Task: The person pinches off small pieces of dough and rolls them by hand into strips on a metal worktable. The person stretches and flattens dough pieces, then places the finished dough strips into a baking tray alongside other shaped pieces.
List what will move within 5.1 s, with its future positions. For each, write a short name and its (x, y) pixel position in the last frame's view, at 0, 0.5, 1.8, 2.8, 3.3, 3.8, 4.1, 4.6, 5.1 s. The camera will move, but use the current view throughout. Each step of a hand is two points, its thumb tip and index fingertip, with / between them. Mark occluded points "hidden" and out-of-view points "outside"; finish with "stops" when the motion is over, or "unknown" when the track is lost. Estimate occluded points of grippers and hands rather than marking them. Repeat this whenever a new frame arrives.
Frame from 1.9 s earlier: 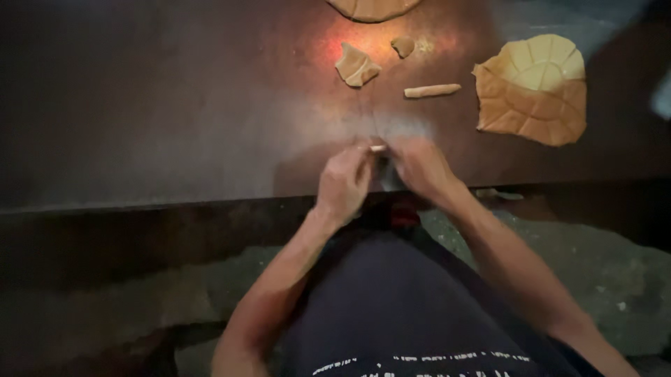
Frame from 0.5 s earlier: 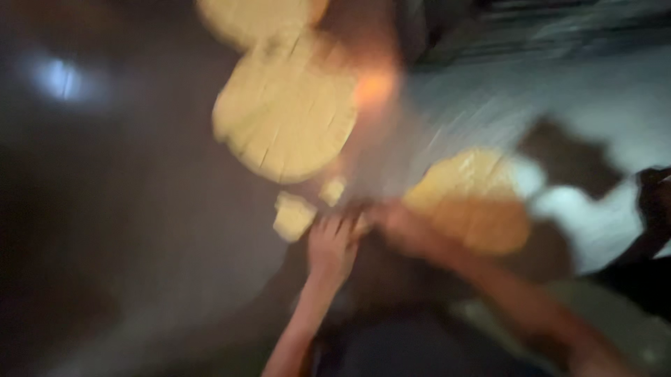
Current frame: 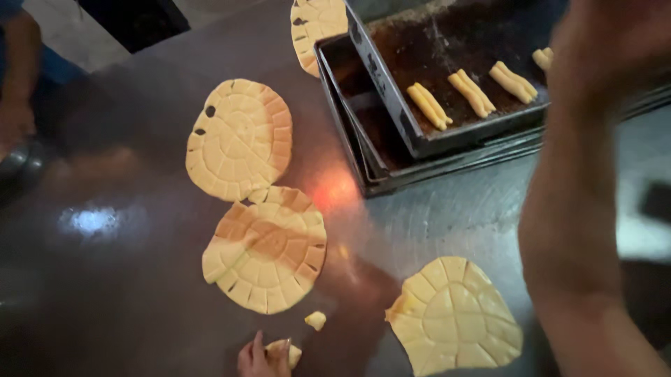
rolled dough strip: (372, 224) (402, 52) stops
rolled dough strip: (366, 224) (395, 54) stops
small dough piece: (283, 354) (296, 356) (284, 362) (284, 362) (284, 362) (284, 362) (286, 360) outside outside
thin dough strip: hidden hidden outside outside (353, 375) (354, 352) stops
left hand: (287, 336)/(261, 326) (291, 352)/(280, 350) outside outside outside (344, 370)/(340, 361) (291, 362)/(281, 358) outside outside

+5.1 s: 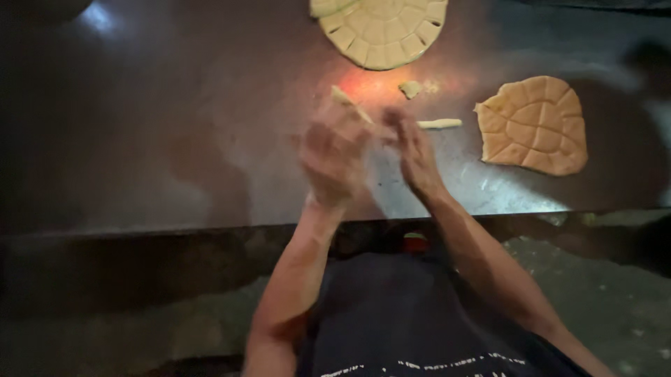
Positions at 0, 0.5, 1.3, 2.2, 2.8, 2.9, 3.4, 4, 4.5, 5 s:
small dough piece: (350, 107) (365, 158) hidden (411, 125) (438, 124) (542, 2) hidden hidden hidden hidden
thin dough strip: (437, 124) (437, 124) (437, 124) (423, 128) (453, 118) outside hidden hidden hidden hidden
torn dough chunk: hidden hidden hidden hidden hidden hidden hidden hidden (529, 163) outside
left hand: (365, 137)/(362, 128) (362, 184)/(365, 156) (362, 187)/(359, 180) (391, 136)/(390, 129) (414, 145)/(408, 123) (409, 151)/(402, 125) (394, 157)/(390, 139) (437, 142)/(443, 120) (522, 177)/(539, 126) (547, 178)/(552, 131)
right hand: (400, 125)/(388, 115) (375, 183)/(361, 165) (364, 143)/(355, 125) (431, 136)/(423, 125) (448, 118)/(442, 108) (564, 15)/outside unknown

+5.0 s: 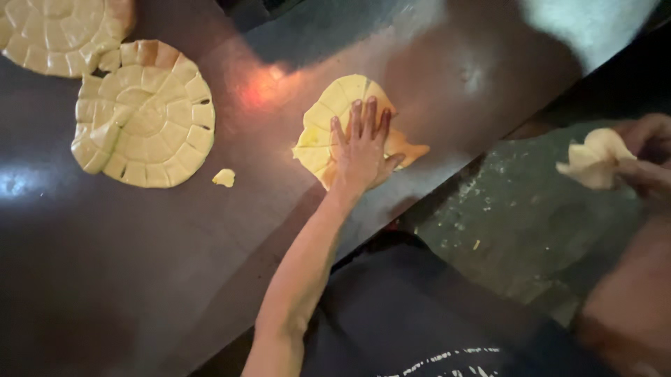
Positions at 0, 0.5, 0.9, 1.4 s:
torn dough chunk: (596, 159) (366, 163) (292, 201) (209, 243)
left hand: (410, 154)/(389, 107) (325, 188)/(323, 181) (204, 273)/(204, 269) (243, 262)/(236, 254)
right hand: (586, 167)/(595, 156) (398, 140)/(400, 115) (316, 177)/(316, 143) (249, 232)/(252, 232)

